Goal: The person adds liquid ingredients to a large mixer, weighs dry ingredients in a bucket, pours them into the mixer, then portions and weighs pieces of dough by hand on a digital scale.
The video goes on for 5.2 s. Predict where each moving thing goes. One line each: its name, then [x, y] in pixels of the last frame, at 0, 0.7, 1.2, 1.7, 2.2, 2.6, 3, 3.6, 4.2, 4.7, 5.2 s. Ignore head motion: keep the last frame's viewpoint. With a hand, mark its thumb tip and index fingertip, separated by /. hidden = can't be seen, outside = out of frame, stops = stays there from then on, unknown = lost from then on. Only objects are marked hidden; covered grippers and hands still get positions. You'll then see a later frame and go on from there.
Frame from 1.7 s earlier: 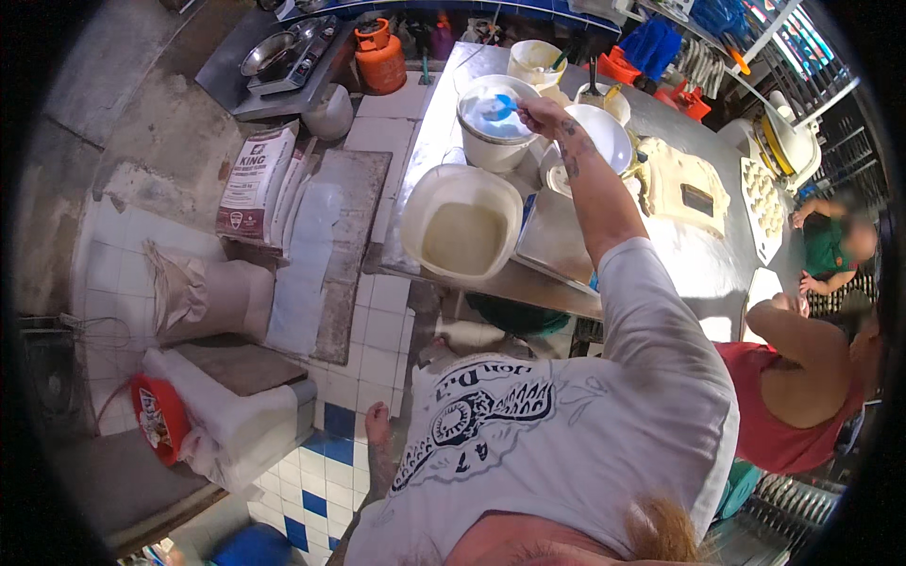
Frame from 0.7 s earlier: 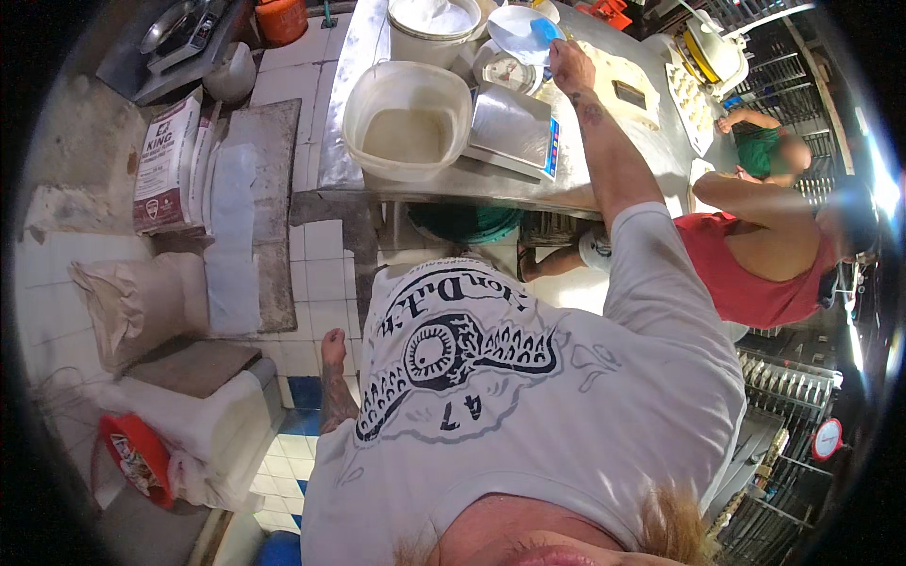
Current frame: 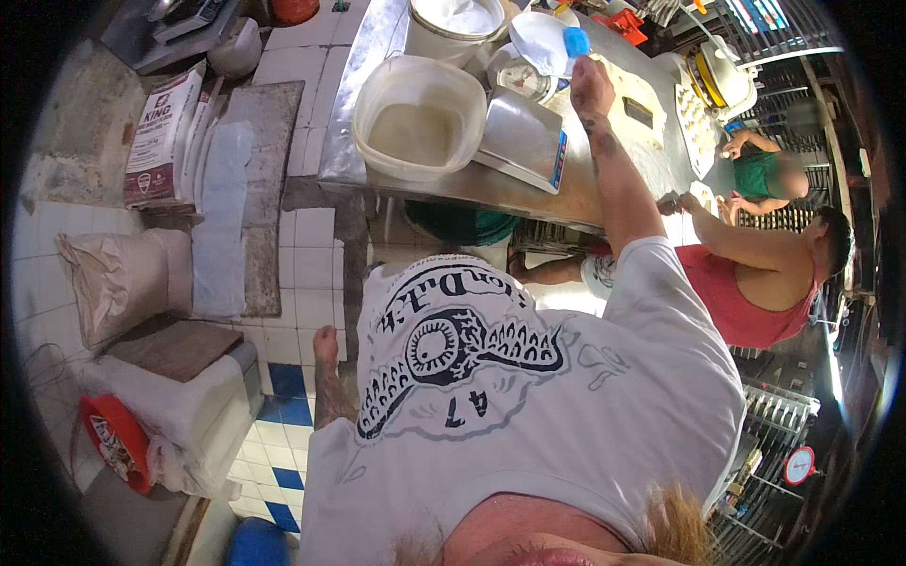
blue plastic scoop: [575, 41] [459, 18] stops
shallow white weighing bowl: [542, 41] [559, 48] [560, 28] [444, 75] [502, 50] [562, 37] [557, 34] [558, 33] [551, 44] [563, 43] [563, 43]
left hand: [333, 326]/[331, 325] [324, 321]/[323, 320] [326, 343]/[323, 344] [331, 310]/[328, 309] [318, 315]/[316, 315] [335, 311]/[334, 310] [330, 325]/[332, 326] [328, 315]/[327, 315] [319, 300]/[317, 296] [562, 68]/[557, 56] [591, 57]/[582, 47]
right hand: [581, 63]/[582, 61] [551, 77]/[535, 83] [558, 66]/[558, 76] [473, 124]/[486, 92] [534, 89]/[534, 103] [571, 64]/[579, 71] [565, 58]/[573, 63] [568, 56]/[574, 59] [559, 73]/[559, 73] [564, 101]/[566, 97] [593, 174]/[587, 165]

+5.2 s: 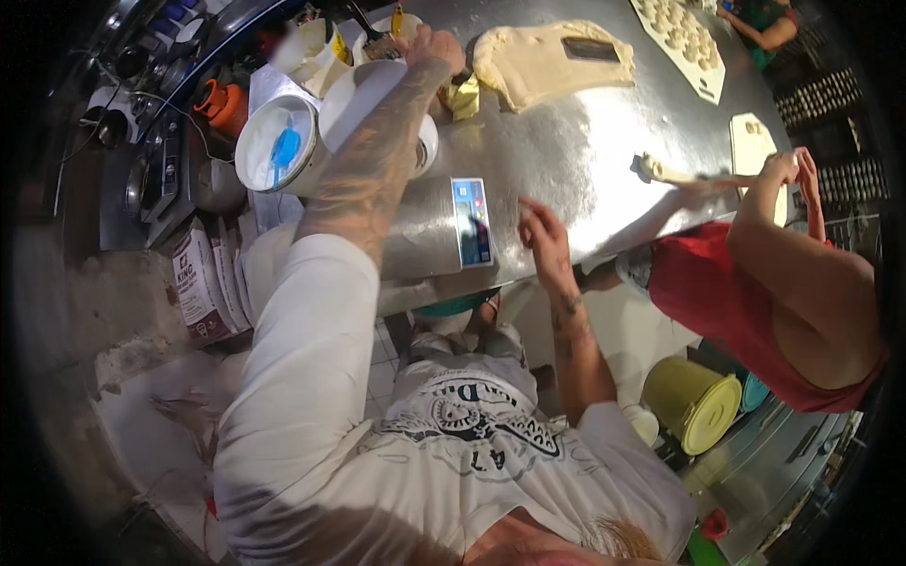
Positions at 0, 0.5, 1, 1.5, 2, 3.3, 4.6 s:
gold foil packet: [462, 95] hidden hidden hidden [376, 53] [367, 66] [365, 61]
left hand: [460, 54]/[447, 47] [394, 65]/[391, 63] [345, 76]/[347, 65] [361, 91]/[357, 80] [350, 110]/[339, 108] [361, 118]/[354, 130] [334, 118]/[328, 117]
right hand: [526, 215]/[520, 201] [495, 93]/[478, 88] [410, 81]/[426, 29] [398, 69]/[401, 21] [401, 106]/[430, 63] [387, 124]/[417, 80] [404, 158]/[420, 124]

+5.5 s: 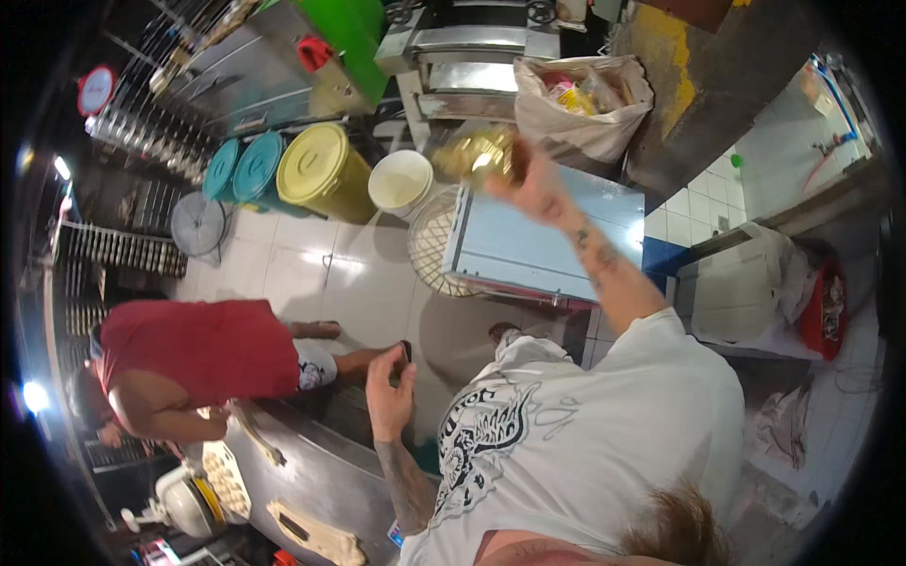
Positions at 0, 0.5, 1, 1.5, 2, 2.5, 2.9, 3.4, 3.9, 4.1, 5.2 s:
gold foil packet: [478, 157] [578, 91] stops
gold and blue foil packet: hidden hidden hidden hidden hidden [177, 53] [177, 53] [195, 35] [161, 84] [204, 104] [390, 34]
kitchen knife: hidden hidden hidden hidden hidden hidden hidden [317, 108] [318, 120] [341, 122] [411, 44]
left hand: [412, 367]/[399, 351] [414, 408]/[404, 403] [425, 444]/[424, 448] [364, 378]/[364, 374] [253, 237]/[272, 215] [211, 166]/[219, 160] [192, 79]/[190, 80] [198, 39]/[182, 51] [166, 87]/[161, 86] [201, 108]/[204, 103] [398, 28]/[403, 21]
right hand: [488, 186]/[497, 136] [613, 87]/[615, 75] [598, 114]/[602, 105] [455, 88]/[457, 77] [273, 244]/[264, 228] [252, 28]/[254, 12] [274, 10]/[272, 6] [317, 107]/[316, 109] [321, 127]/[319, 128] [348, 128]/[349, 129] [402, 47]/[413, 46]

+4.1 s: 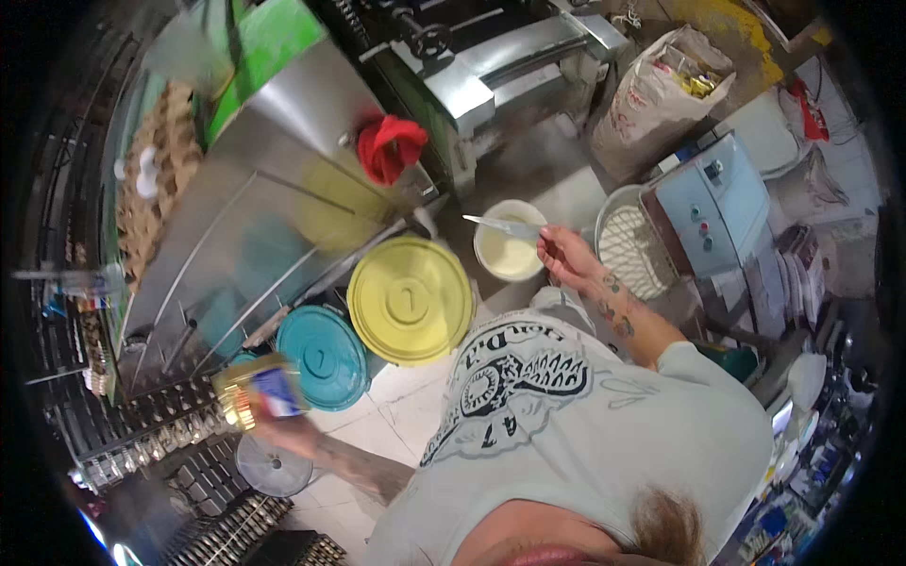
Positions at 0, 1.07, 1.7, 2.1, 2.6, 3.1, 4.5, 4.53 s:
gold and blue foil packet: [259, 392] [454, 78] [458, 74] [460, 75] [462, 75] [458, 75] [459, 60] [460, 59]
kitchen knife: [515, 229] [507, 80] [466, 71] [465, 69] [467, 75] [463, 84] [451, 67] [452, 65]
left hand: [248, 399]/[234, 385] [443, 68]/[434, 57] [444, 67]/[447, 62] [442, 69]/[447, 62] [450, 64]/[448, 61] [449, 62]/[445, 59] stops
right hand: [546, 230]/[541, 230] [510, 89]/[503, 82] [474, 83]/[469, 74] [474, 78]/[470, 69] [474, 83]/[466, 79] [473, 92]/[465, 87] [454, 73]/[456, 79] [453, 72]/[455, 78]

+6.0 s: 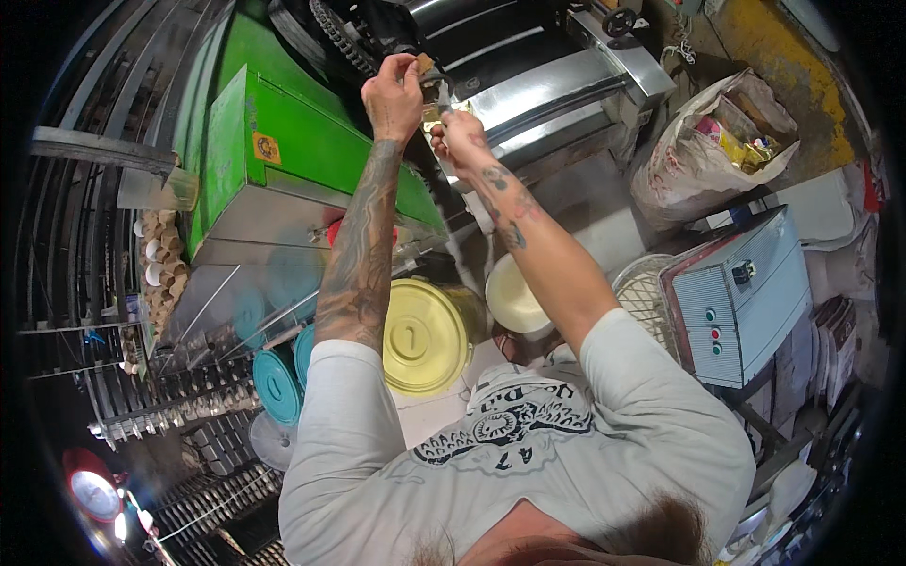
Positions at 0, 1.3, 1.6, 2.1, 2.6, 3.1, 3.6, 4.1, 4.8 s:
gold and blue foil packet: [433, 96] [469, 137] [468, 234] [395, 330] [479, 350] [627, 443] [765, 475] [788, 489] [801, 501]
kitchen knife: [443, 102] [597, 251] [419, 292] hidden hidden hidden hidden hidden hidden
left hand: [420, 62]/[414, 61] [444, 126]/[444, 119] [447, 244]/[449, 234] [375, 331]/[372, 324] [455, 331]/[461, 324] [640, 403]/[643, 395] [776, 449]/[776, 448] [796, 475]/[798, 481] [807, 498]/[808, 501]
right hand: [448, 115]/[444, 119] [601, 261]/[588, 258] [438, 307]/[424, 307] [241, 248]/[241, 245] [493, 369]/[503, 357] [653, 455]/[663, 445] [766, 493]/[772, 482] [785, 504]/[788, 500] [782, 527]/[783, 519]

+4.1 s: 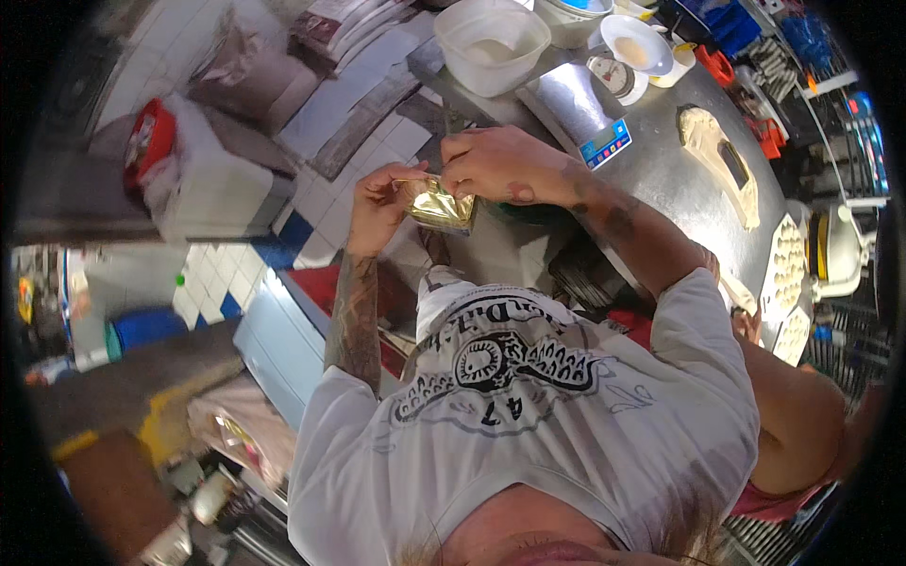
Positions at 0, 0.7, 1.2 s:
gold and blue foil packet: [442, 205] [468, 81] [609, 92]
left hand: [418, 189]/[422, 177] [460, 59]/[463, 53] [584, 79]/[592, 58]
right hand: [468, 190]/[459, 185] [529, 100]/[519, 88] [617, 132]/[588, 96]

